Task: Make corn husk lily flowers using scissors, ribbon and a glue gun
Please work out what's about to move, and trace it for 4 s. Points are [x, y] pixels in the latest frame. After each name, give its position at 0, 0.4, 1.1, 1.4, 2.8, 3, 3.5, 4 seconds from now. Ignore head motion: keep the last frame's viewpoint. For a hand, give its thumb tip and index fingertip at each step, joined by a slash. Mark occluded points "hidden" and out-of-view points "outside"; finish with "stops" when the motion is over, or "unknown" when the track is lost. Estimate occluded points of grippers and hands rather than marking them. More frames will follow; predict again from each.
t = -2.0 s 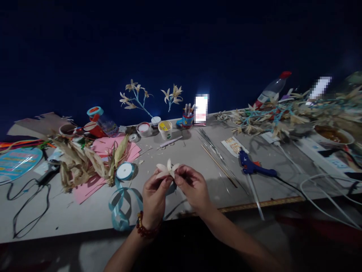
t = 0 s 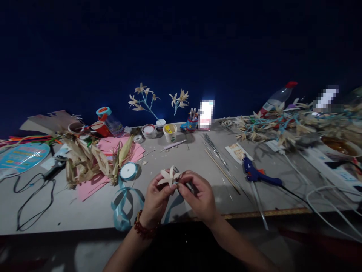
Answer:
left hand: [176, 184]/[171, 172] [174, 184]/[170, 176] [175, 182]/[171, 179] [175, 181]/[172, 180] [173, 180]/[172, 179] [175, 181]/[172, 178] [176, 182]/[175, 181] [176, 181]/[175, 177]

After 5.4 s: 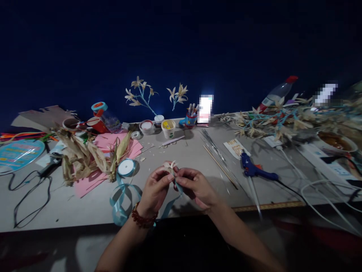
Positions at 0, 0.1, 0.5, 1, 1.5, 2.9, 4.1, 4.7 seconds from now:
corn husk lily flower: [171, 168] [171, 168] [172, 167] [172, 168] [173, 173] [170, 171] [172, 161] [172, 152]
left hand: [174, 175]/[174, 176] [174, 175]/[174, 176] [176, 176]/[174, 171] [174, 175]/[171, 176] [175, 178]/[176, 179] [175, 175]/[173, 173] [173, 170]/[171, 169] [173, 160]/[171, 158]
right hand: [175, 180]/[179, 178] [176, 180]/[178, 179] [177, 178]/[178, 179] [176, 180]/[178, 180] [176, 184]/[176, 182] [176, 177]/[177, 179] [174, 173]/[177, 173] [173, 162]/[175, 164]

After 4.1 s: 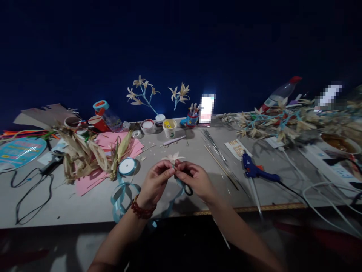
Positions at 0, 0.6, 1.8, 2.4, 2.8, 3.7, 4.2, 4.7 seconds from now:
corn husk lily flower: [174, 160] [173, 152] [172, 157] [171, 159] stops
left hand: [175, 169]/[172, 168] [174, 159]/[172, 157] [176, 165]/[173, 164] [174, 167]/[173, 166] [174, 168]/[171, 166] [174, 169]/[171, 169] [175, 169]/[174, 170] [173, 169]/[172, 168]
right hand: [175, 173]/[178, 172] [174, 162]/[177, 164] [177, 167]/[179, 168] [175, 172]/[174, 170] [176, 171]/[178, 172] [174, 173]/[178, 174] stops

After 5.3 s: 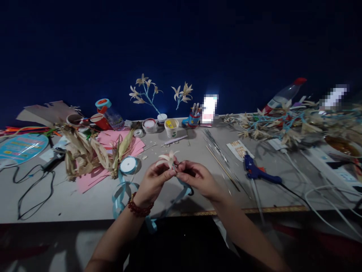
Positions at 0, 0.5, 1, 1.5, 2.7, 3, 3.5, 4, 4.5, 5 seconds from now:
corn husk lily flower: [170, 160] [161, 161] [159, 163] [160, 161] [170, 165] [171, 165] [170, 162] [168, 162] [162, 164] [158, 164]
light blue satin ribbon: [120, 199] [123, 200] [124, 201] [123, 201] [124, 201] [124, 200] [124, 199] [125, 199] [128, 199] [134, 194]
left hand: [175, 172]/[174, 170] [171, 168]/[171, 169] [171, 168]/[172, 169] [172, 167]/[171, 165] [180, 172]/[183, 173] [180, 173]/[182, 172] [179, 171]/[179, 169] [176, 168]/[177, 169] [172, 169]/[173, 170] [171, 168]/[171, 170]
right hand: [177, 174]/[180, 174] [179, 182]/[179, 186] [178, 185]/[182, 179] [180, 177]/[181, 175] [181, 179]/[186, 175] [182, 179]/[185, 176] [183, 173]/[184, 174] [185, 174]/[188, 177] [183, 199]/[189, 205] [265, 179]/[263, 172]

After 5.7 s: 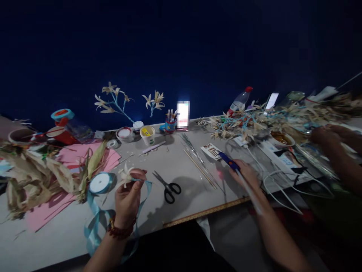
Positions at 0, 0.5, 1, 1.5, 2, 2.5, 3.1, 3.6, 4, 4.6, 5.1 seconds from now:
light blue satin ribbon: [96, 223] [93, 224] [89, 228] [88, 228] [89, 229] [89, 229] [89, 228] [89, 228] [89, 229] [88, 231] [87, 232]
blue hot glue gun: [231, 163] [244, 158] [196, 193] [183, 201] [183, 202] [182, 202] [183, 202] [182, 204] [182, 205] [182, 206] [185, 204]
right hand: [231, 169]/[229, 163] [237, 160]/[236, 161] [188, 197]/[190, 190] [180, 205]/[181, 194] [178, 207]/[181, 198] [178, 205]/[182, 198] stops

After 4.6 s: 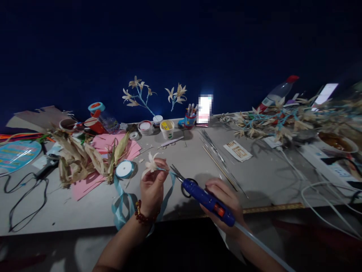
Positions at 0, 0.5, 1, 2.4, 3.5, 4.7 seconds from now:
corn husk lily flower: [153, 165] [154, 165] [156, 165] [149, 164] [151, 170] [155, 172]
blue hot glue gun: [208, 201] [211, 200] [210, 199] [245, 165] [262, 170] [262, 170]
left hand: [166, 170]/[163, 170] [167, 171]/[164, 171] [168, 171]/[166, 171] [163, 171]/[161, 171] [165, 172]/[164, 173] [169, 179]/[171, 182]
right hand: [202, 200]/[204, 196] [202, 199]/[206, 194] [202, 198]/[205, 193] [244, 170]/[243, 164] [171, 191]/[180, 166] [179, 181]/[185, 182]

